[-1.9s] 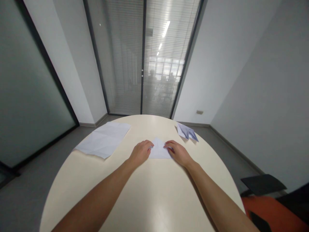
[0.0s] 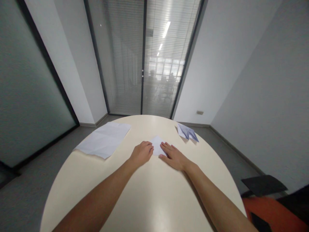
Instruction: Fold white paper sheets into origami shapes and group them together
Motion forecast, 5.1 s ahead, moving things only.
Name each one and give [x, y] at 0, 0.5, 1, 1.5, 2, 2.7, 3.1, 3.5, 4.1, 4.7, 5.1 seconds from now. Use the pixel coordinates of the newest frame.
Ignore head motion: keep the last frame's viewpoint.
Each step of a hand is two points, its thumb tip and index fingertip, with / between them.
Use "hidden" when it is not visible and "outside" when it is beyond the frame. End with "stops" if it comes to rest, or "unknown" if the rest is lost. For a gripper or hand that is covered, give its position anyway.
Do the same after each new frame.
left hand: [153, 148]/[154, 149] [152, 148]/[152, 149] [152, 148]/[152, 149] [155, 151]/[157, 149] [156, 152]/[158, 151] [153, 148]/[154, 149] [153, 148]/[153, 149] [157, 151]/[157, 148] [157, 152]/[156, 148] [158, 153]/[156, 151] [161, 157]/[156, 154]

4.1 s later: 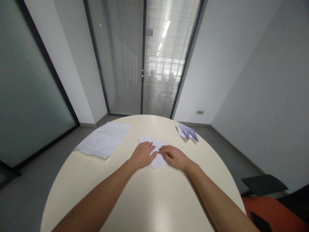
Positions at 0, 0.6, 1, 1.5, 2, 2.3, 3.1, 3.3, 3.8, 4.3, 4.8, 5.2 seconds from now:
white folded paper sheet: [156, 150] [156, 152] [156, 149] [158, 147] [160, 146] [161, 144] [161, 141] [160, 144] [160, 150] [161, 151] [162, 158] [163, 159]
left hand: [157, 152]/[156, 148] [158, 153]/[156, 151] [161, 157]/[156, 154] [157, 157]/[158, 155] [155, 153]/[154, 152] [152, 150]/[153, 149] [150, 141]/[148, 142] [149, 140]/[147, 139] [148, 146]/[147, 144] [150, 151]/[158, 151] [155, 154]/[160, 156] [158, 159]/[161, 156]
right hand: [164, 155]/[157, 153] [169, 152]/[161, 147] [168, 152]/[162, 149] [167, 152]/[162, 148] [165, 151]/[164, 150] [167, 147]/[168, 151] [171, 141]/[174, 134] [172, 140]/[176, 132] [171, 147]/[172, 136] [172, 147]/[170, 139] [165, 153]/[160, 150] [164, 154]/[161, 146]

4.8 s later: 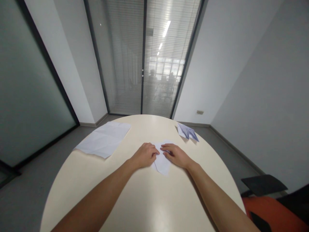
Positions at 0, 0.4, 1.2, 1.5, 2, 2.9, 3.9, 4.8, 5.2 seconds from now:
white folded paper sheet: [162, 158] [163, 159] [164, 166] [164, 165] [155, 148] [154, 148] [154, 145] stops
left hand: [155, 154]/[160, 155] [158, 158]/[161, 156] [158, 161]/[162, 158] [158, 160]/[163, 157] [156, 153]/[154, 146] [156, 153]/[150, 147] [156, 153]/[155, 148] [158, 154]/[158, 153] [157, 154]/[158, 153]
right hand: [165, 153]/[160, 149] [164, 153]/[161, 146] [166, 150]/[164, 147] [166, 150]/[163, 146] [164, 153]/[159, 151] [162, 160]/[160, 154] [166, 157]/[161, 155] [165, 157]/[161, 155] [163, 156]/[160, 155]

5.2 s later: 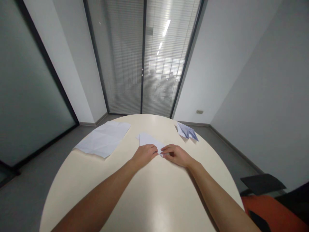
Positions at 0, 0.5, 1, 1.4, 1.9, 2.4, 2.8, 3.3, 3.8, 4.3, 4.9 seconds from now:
white folded paper sheet: [153, 143] [153, 143] [153, 143] [153, 143] [153, 143] [153, 143] [154, 143] [162, 145] [160, 146] stops
left hand: [157, 153]/[158, 153] [158, 153]/[158, 152] [158, 155]/[158, 155] [159, 157]/[162, 155] [158, 156]/[161, 155] [157, 157]/[161, 155] [158, 155]/[158, 155] [155, 150]/[155, 150] [149, 147]/[152, 148] [157, 149]/[151, 150] [154, 150]/[150, 148]
right hand: [163, 156]/[160, 155] [164, 152]/[161, 152] [164, 150]/[163, 151] [165, 151]/[163, 152] [163, 152]/[161, 148] [169, 153]/[162, 147] [168, 154]/[163, 153] [164, 158]/[158, 157] [163, 157]/[159, 150] [163, 159]/[157, 152] [163, 154]/[160, 148]

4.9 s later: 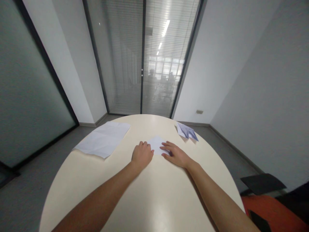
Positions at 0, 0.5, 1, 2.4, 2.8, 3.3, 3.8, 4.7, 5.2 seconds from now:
white folded paper sheet: [157, 146] [156, 154] [155, 154] [158, 152] [159, 148] [160, 147] stops
left hand: [153, 150]/[150, 148] [157, 151]/[149, 143] [157, 156]/[150, 143] [156, 150]/[150, 145] [157, 150]/[151, 146] [155, 153]/[153, 148] [156, 153]/[153, 148] [153, 151]/[153, 148] [153, 152]/[152, 148]
right hand: [163, 155]/[160, 148] [166, 155]/[159, 153] [168, 156]/[166, 158] [167, 155]/[170, 155] [170, 149]/[170, 150] [173, 147]/[171, 146] [166, 152]/[168, 151] [167, 153]/[164, 147] [167, 153]/[164, 148]

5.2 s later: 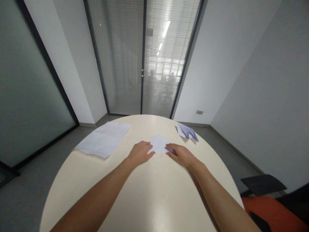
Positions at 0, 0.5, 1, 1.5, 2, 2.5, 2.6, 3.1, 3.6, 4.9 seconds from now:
left hand: [154, 152]/[153, 147] [148, 147]/[151, 145] [147, 145]/[149, 144] [145, 144]/[149, 142] [144, 144]/[150, 140] [150, 147]/[153, 149] [151, 149]/[155, 148] [158, 154]/[159, 147] [156, 151]/[155, 146] [162, 161]/[159, 153]
right hand: [168, 153]/[164, 148] [169, 148]/[165, 145] [172, 150]/[169, 141] [174, 145]/[172, 144] [173, 146]/[171, 141] [164, 150]/[160, 146] [160, 155]/[157, 146] [163, 153]/[163, 143] [169, 153]/[163, 151] [166, 156]/[161, 151]

